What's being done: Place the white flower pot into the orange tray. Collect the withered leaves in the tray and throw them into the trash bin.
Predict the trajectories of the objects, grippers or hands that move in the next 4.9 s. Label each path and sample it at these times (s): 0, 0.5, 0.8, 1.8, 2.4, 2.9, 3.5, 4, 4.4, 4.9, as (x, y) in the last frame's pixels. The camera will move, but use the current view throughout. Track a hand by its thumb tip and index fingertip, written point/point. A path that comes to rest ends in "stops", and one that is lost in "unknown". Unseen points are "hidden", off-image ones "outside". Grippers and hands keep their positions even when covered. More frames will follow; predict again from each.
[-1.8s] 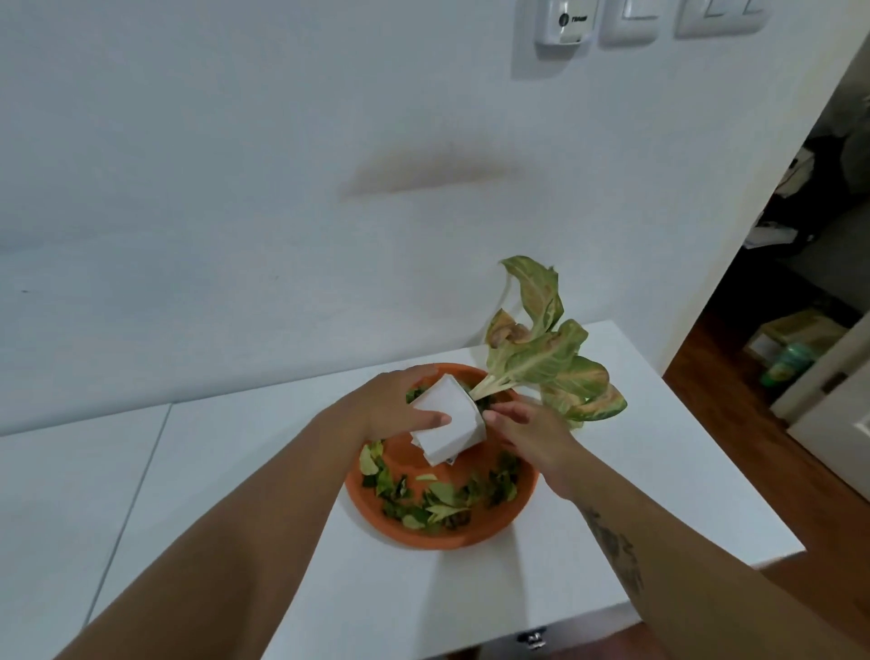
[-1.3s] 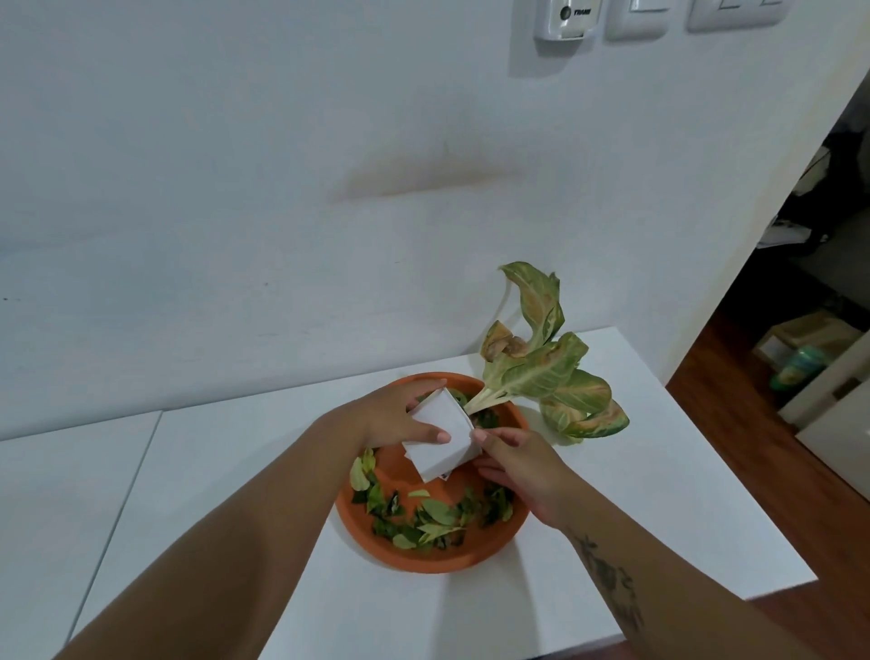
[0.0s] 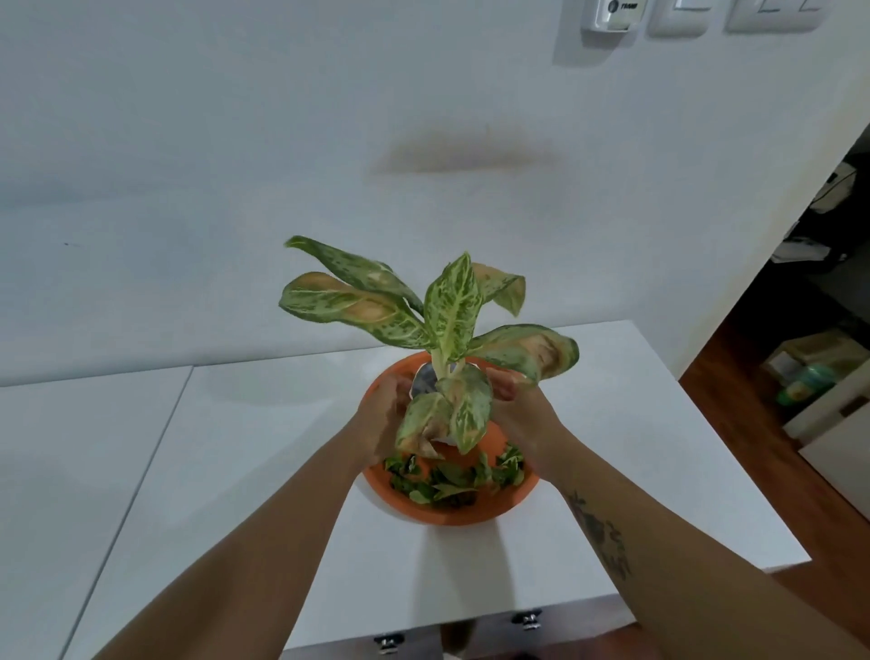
white flower pot with leafy plant: (443, 403) (463, 401) stops
large bunch of loose leaves: (449, 483) (451, 484) (454, 479) (468, 476) (472, 476) (471, 476) (476, 464) (475, 465) stops
left hand: (419, 383)/(439, 402) (440, 481)/(426, 437) (448, 500)/(432, 457) (484, 490)/(444, 448) (493, 482)/(444, 452) (478, 485)/(454, 461) (484, 469)/(454, 445) (480, 480)/(463, 445) (470, 481)/(467, 439) (459, 480)/(465, 450)
right hand: (460, 396)/(463, 382) (486, 466)/(487, 434) (477, 499)/(454, 461) (497, 464)/(477, 406) (497, 461)/(471, 396) (502, 457)/(486, 425) (506, 452)/(504, 417) (512, 461)/(495, 432) (486, 488)/(471, 435) (493, 474)/(479, 449)

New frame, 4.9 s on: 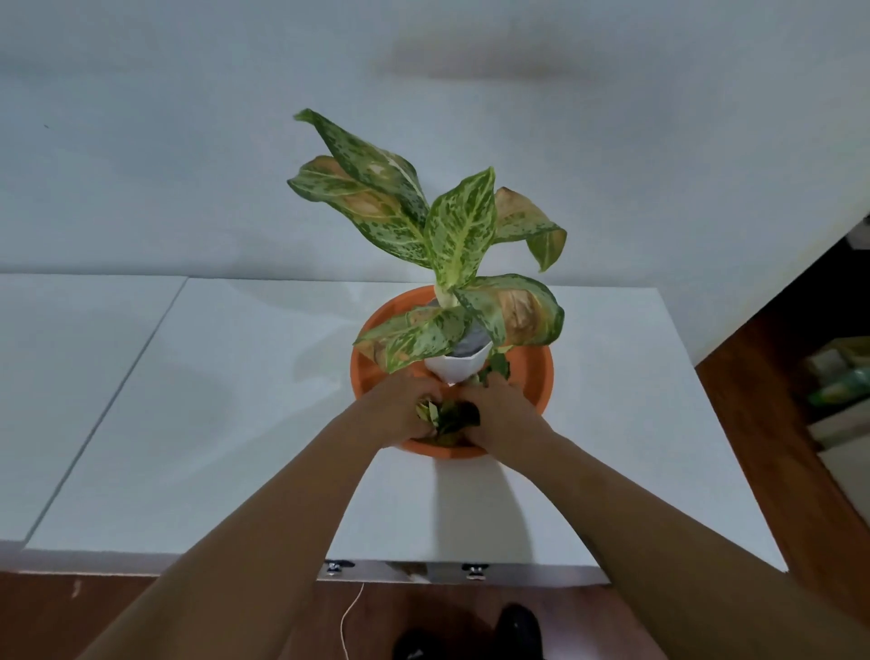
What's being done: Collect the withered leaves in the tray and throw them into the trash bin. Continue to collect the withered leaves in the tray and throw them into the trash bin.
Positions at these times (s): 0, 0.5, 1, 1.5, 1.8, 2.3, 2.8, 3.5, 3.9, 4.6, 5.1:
large bunch of loose leaves: (447, 415) (452, 376) (497, 373) (693, 388) (759, 406) (726, 494) (656, 515) (650, 525) (650, 525) hidden hidden
left hand: (429, 429)/(442, 400) (427, 389)/(423, 362) (496, 396)/(494, 388) (753, 418)/(749, 416) (842, 434)/(841, 431) (758, 501)/(758, 499) (686, 520)/(668, 501) (787, 489)/(791, 480) (840, 455)/(795, 417) (475, 435)/(453, 408) (437, 425)/(420, 398)
right hand: (465, 428)/(457, 401) (487, 388)/(476, 384) (538, 387)/(533, 385) (775, 401)/(769, 398) (856, 415)/(842, 409) (793, 498)/(798, 498) (700, 525)/(694, 510) (808, 492)/(798, 481) (843, 458)/(834, 427) (588, 427)/(591, 408) (556, 389)/(548, 391)

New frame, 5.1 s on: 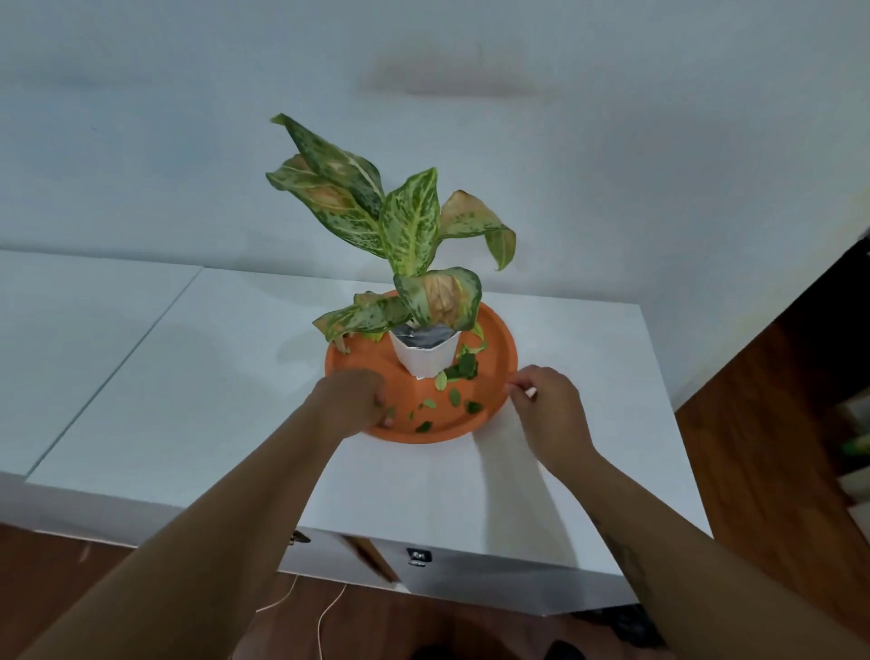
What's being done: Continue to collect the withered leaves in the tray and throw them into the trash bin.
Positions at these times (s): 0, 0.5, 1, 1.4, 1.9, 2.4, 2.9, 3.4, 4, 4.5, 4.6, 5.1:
small bunch of leaf scraps: (450, 389) (434, 410) (432, 411) (435, 410) (432, 408) (434, 408) (433, 409) (427, 403) (434, 403) (433, 403) (431, 401) (410, 402)
left hand: (397, 412)/(386, 387) (404, 407)/(388, 390) (406, 408)/(408, 392) (423, 427)/(423, 395) (435, 423)/(423, 395) (413, 402)/(423, 399) (431, 423)/(430, 400) (409, 403)/(410, 402) (418, 425)/(421, 396) (402, 398)/(408, 403) (391, 397)/(398, 401) (389, 402)/(398, 395)
right hand: (512, 387)/(504, 389) (445, 417)/(441, 372) (440, 413)/(432, 383) (447, 425)/(432, 402) (442, 418)/(430, 403) (447, 399)/(437, 401) (442, 415)/(434, 403) (457, 397)/(449, 394) (461, 395)/(456, 391) (455, 397)/(450, 394) (448, 399)/(442, 396) (428, 404)/(424, 412)

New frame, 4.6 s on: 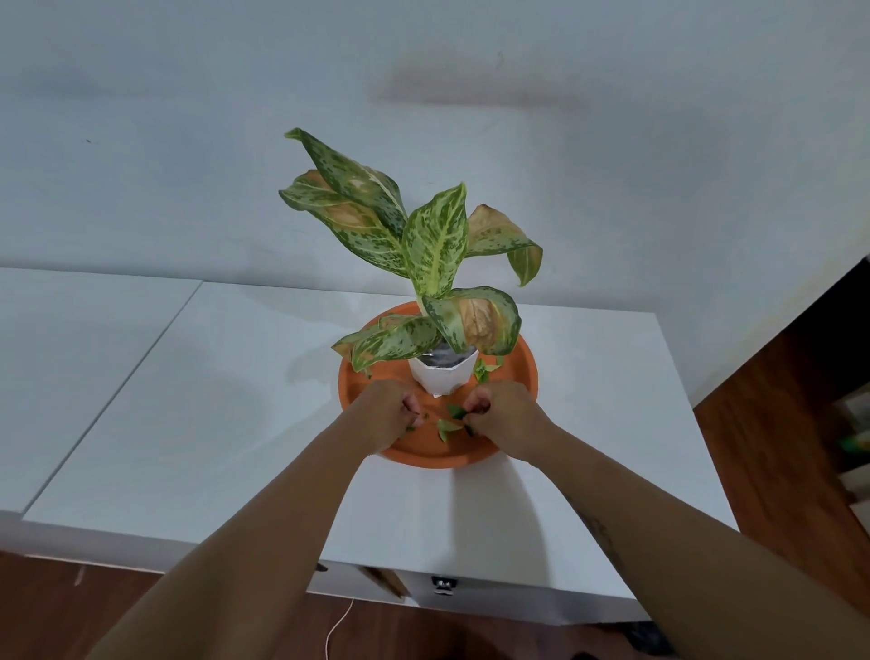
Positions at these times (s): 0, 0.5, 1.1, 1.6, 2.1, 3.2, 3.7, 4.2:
small bunch of leaf scraps: (450, 420) (428, 422) (460, 403) (517, 400) (755, 411) (717, 541) (717, 541) hidden
left hand: (409, 417)/(417, 421) (406, 422)/(416, 415) (418, 408)/(423, 415) (495, 405)/(496, 407) (751, 407)/(745, 408) (681, 539)/(675, 537) (734, 498)/(739, 500) (820, 398)/(782, 380)
right hand: (469, 419)/(463, 415) (447, 424)/(446, 433) (471, 412)/(481, 417) (533, 393)/(542, 397) (773, 403)/(773, 409) (712, 568)/(702, 555) (786, 520)/(770, 512) (806, 381)/(789, 362)

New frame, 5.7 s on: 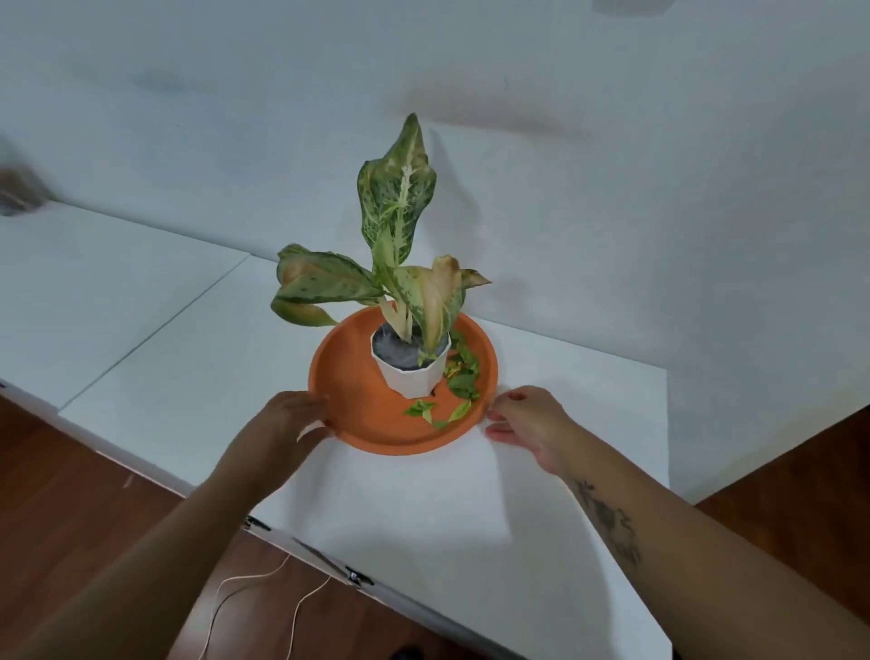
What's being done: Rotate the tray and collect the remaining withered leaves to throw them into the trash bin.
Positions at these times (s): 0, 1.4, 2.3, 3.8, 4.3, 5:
white flower pot with leafy plant: (411, 361) (436, 365) stops
round orange tray: (404, 378) (429, 379) (432, 385) stops
bunch of green and yellow leaves: (458, 384) (458, 384) (451, 434) (440, 435) (450, 418) (508, 424)
left hand: (324, 445)/(331, 421) (429, 378)/(412, 361) (371, 415)/(370, 409) (418, 428)/(425, 418) (403, 415)/(413, 411) (488, 431)/(491, 422)
right hand: (495, 408)/(493, 409) (509, 396)/(505, 400) (491, 402)/(495, 364) (462, 430)/(446, 426) (463, 420)/(456, 419) (551, 422)/(549, 416)

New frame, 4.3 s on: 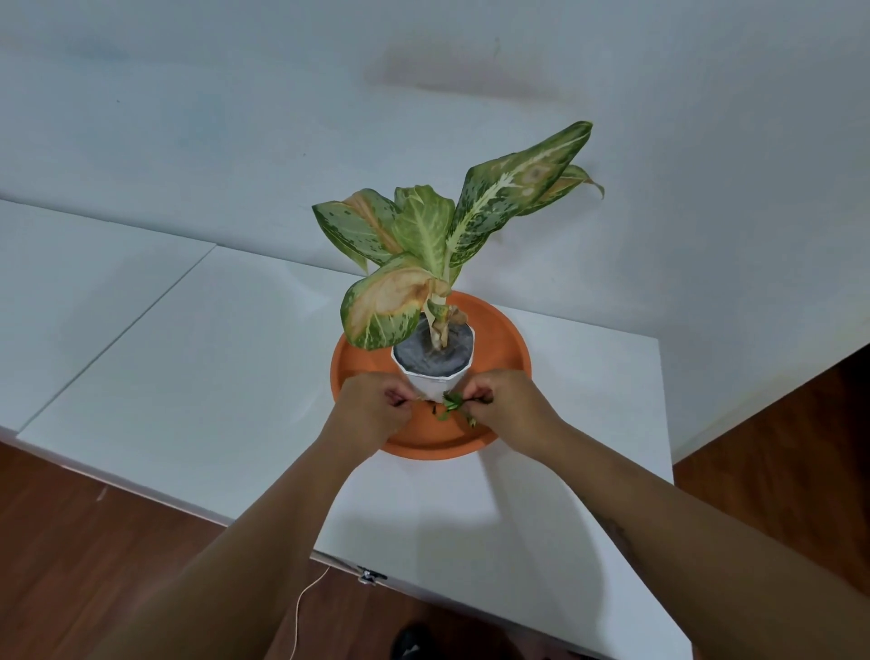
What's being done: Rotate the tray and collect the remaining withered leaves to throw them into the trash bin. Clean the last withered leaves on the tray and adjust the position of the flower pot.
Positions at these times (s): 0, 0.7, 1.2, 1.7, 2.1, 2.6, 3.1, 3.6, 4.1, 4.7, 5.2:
bunch of green and yellow leaves: (449, 404) (507, 405) (706, 467) (664, 596) (618, 598) (618, 598) (618, 598) hidden hidden hidden hidden
left hand: (405, 407)/(415, 401) (496, 418)/(499, 408) (768, 487)/(769, 478) (695, 570)/(693, 576) (646, 580)/(646, 579) (729, 546)/(743, 553) (669, 480)/(658, 458) (425, 459)/(419, 443) (399, 454)/(385, 423) (398, 452)/(383, 427) (397, 453)/(382, 430)
right hand: (468, 407)/(460, 406) (559, 403)/(556, 397) (838, 500)/(833, 487) (742, 613)/(743, 613) (686, 616)/(677, 605) (796, 593)/(788, 591) (738, 477)/(728, 472) (508, 422)/(506, 415) (439, 419)/(440, 401) (443, 411)/(442, 413) (456, 413)/(454, 413)

